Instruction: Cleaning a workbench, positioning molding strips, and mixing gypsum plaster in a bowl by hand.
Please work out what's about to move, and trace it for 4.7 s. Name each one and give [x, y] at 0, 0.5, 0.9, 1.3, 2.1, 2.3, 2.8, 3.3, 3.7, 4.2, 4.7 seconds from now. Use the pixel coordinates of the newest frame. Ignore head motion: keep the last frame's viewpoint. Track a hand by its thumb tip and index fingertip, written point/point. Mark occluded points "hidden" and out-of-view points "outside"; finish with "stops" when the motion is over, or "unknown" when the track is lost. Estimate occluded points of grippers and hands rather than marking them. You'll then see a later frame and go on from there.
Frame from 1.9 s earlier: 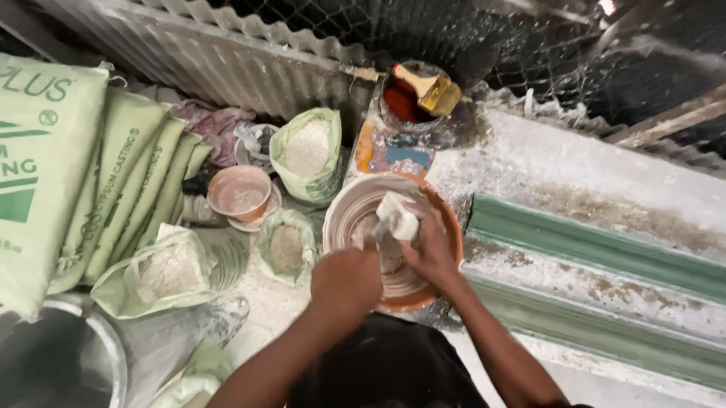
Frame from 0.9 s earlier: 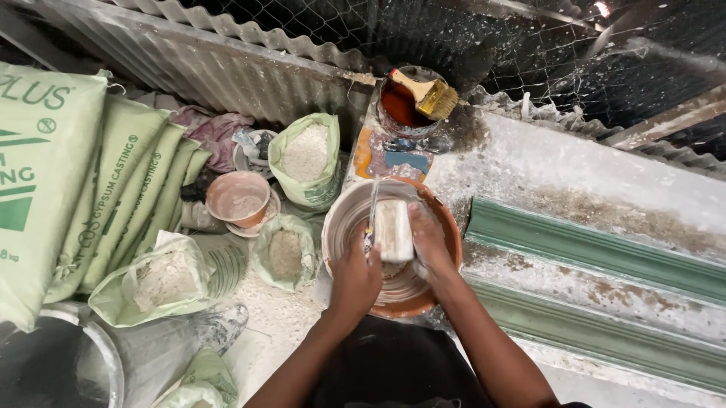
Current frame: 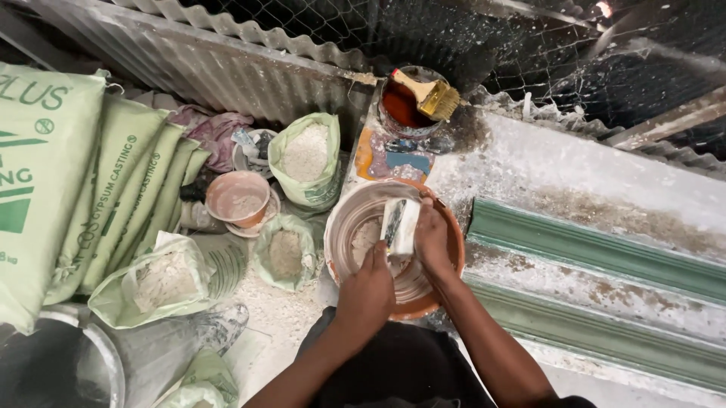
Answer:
white plastic scoop: [400, 226] [399, 225] [400, 217] [401, 213] [401, 207] [405, 207] [392, 216] [387, 210] [388, 214] [397, 242] [407, 211]
metal putty knife with purple handle: [389, 235] [384, 234] [382, 253] [365, 225] [392, 245] [395, 244] [386, 239] [384, 233] [351, 204] [381, 211] [388, 236]
left hand: [384, 279]/[379, 246] [381, 283]/[376, 247] [386, 279]/[375, 251] [376, 247]/[360, 227] [380, 289]/[383, 249] [383, 284]/[387, 246] [374, 278]/[381, 242] [369, 271]/[373, 242] [394, 223]/[350, 186] [396, 241]/[393, 195] [376, 284]/[382, 240]
right hand: [427, 207]/[413, 215] [431, 203]/[412, 219] [429, 204]/[417, 207] [422, 208]/[410, 201] [429, 200]/[409, 200] [432, 199]/[412, 196] [420, 206]/[408, 211] [418, 200]/[406, 211] [422, 221]/[404, 216] [412, 259]/[398, 212] [407, 230]/[438, 192]

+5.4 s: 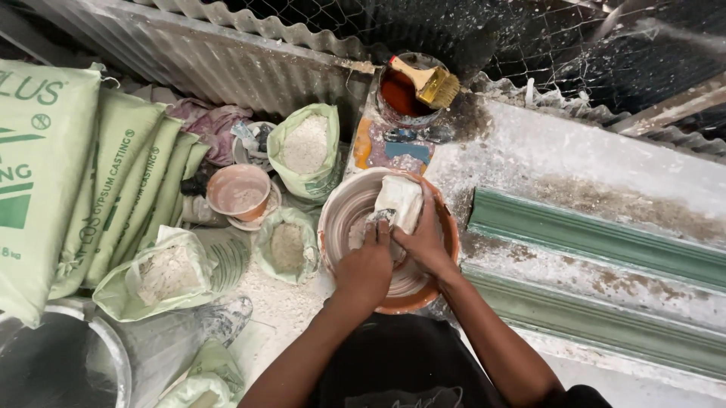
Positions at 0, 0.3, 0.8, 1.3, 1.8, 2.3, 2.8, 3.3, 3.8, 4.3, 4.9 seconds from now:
white plastic scoop: [399, 204] [396, 212] [399, 214] [396, 217] [402, 213] [398, 213] [417, 217] [408, 215] [405, 217] [405, 209] [394, 217]
metal putty knife with purple handle: [381, 222] [377, 217] [374, 222] [373, 224] [374, 232] [392, 244] [406, 219] [403, 231] [394, 238] [381, 244] [358, 219]
left hand: [377, 258]/[381, 224] [383, 254]/[378, 223] [391, 252]/[379, 218] [386, 246]/[375, 220] [385, 233]/[373, 212] [388, 261]/[388, 237] [410, 248]/[399, 223] [404, 261]/[396, 235] [392, 267]/[388, 242] [383, 273]/[378, 256] [362, 233]/[355, 205]
right hand: [387, 230]/[420, 183] [388, 238]/[419, 186] [387, 241]/[417, 192] [388, 242]/[418, 190] [413, 209]/[415, 179] [407, 193]/[394, 208] [431, 190]/[416, 198] [419, 200]/[416, 203] [424, 193]/[407, 204] [437, 198]/[423, 212] [399, 232]/[399, 223]

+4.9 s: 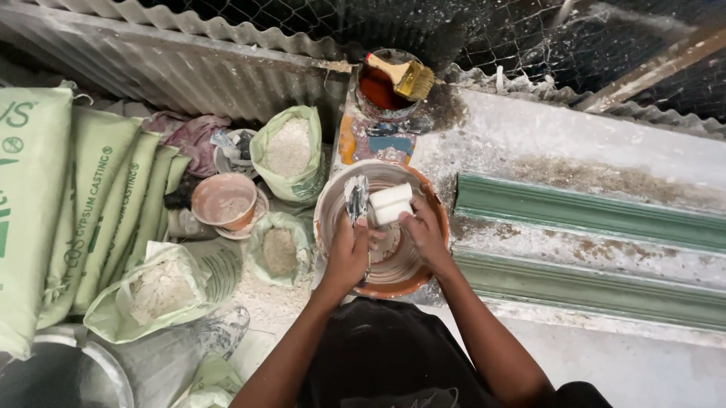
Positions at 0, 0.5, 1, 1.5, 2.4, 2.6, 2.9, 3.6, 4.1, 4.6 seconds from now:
white plastic scoop: [391, 204] [378, 213] [399, 209] [385, 214] [399, 195] [387, 200] [383, 195] [383, 208] [372, 228] [374, 232]
metal putty knife with purple handle: [357, 210] [349, 227] [369, 214] [368, 205] [375, 239] [378, 225] [378, 210] [357, 216] [353, 210] [357, 204]
left hand: [363, 223]/[353, 197] [370, 211]/[367, 220] [381, 221]/[376, 221] [365, 244]/[369, 213] [371, 260]/[373, 230] [377, 250]/[376, 223] [378, 236]/[376, 211] [358, 241]/[346, 220] [353, 233]/[353, 211] [361, 218]/[358, 202]
right hand: [398, 217]/[397, 209] [390, 251]/[399, 249] [409, 212]/[415, 200] [378, 205]/[373, 200] [404, 218]/[411, 160] [397, 225]/[400, 168] [390, 223]/[405, 174] [379, 221]/[396, 192] [379, 231]/[383, 216] [373, 209]/[377, 212]

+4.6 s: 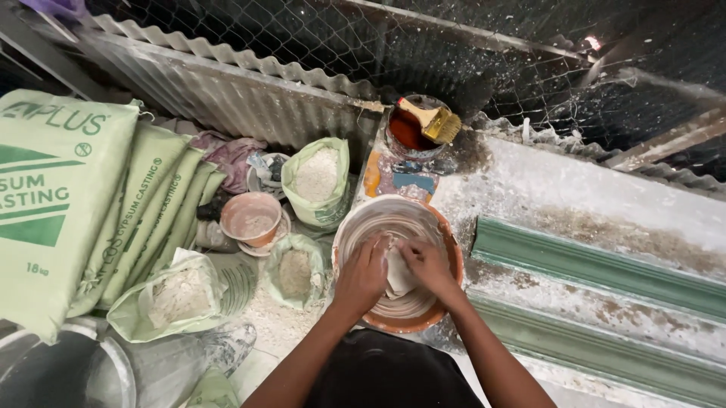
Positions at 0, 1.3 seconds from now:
white plastic scoop: [398, 270] [406, 283]
metal putty knife with purple handle: [386, 240] [408, 257]
left hand: [389, 255]/[387, 239] [360, 275]/[348, 253]
right hand: [400, 247]/[404, 250] [440, 276]/[427, 266]

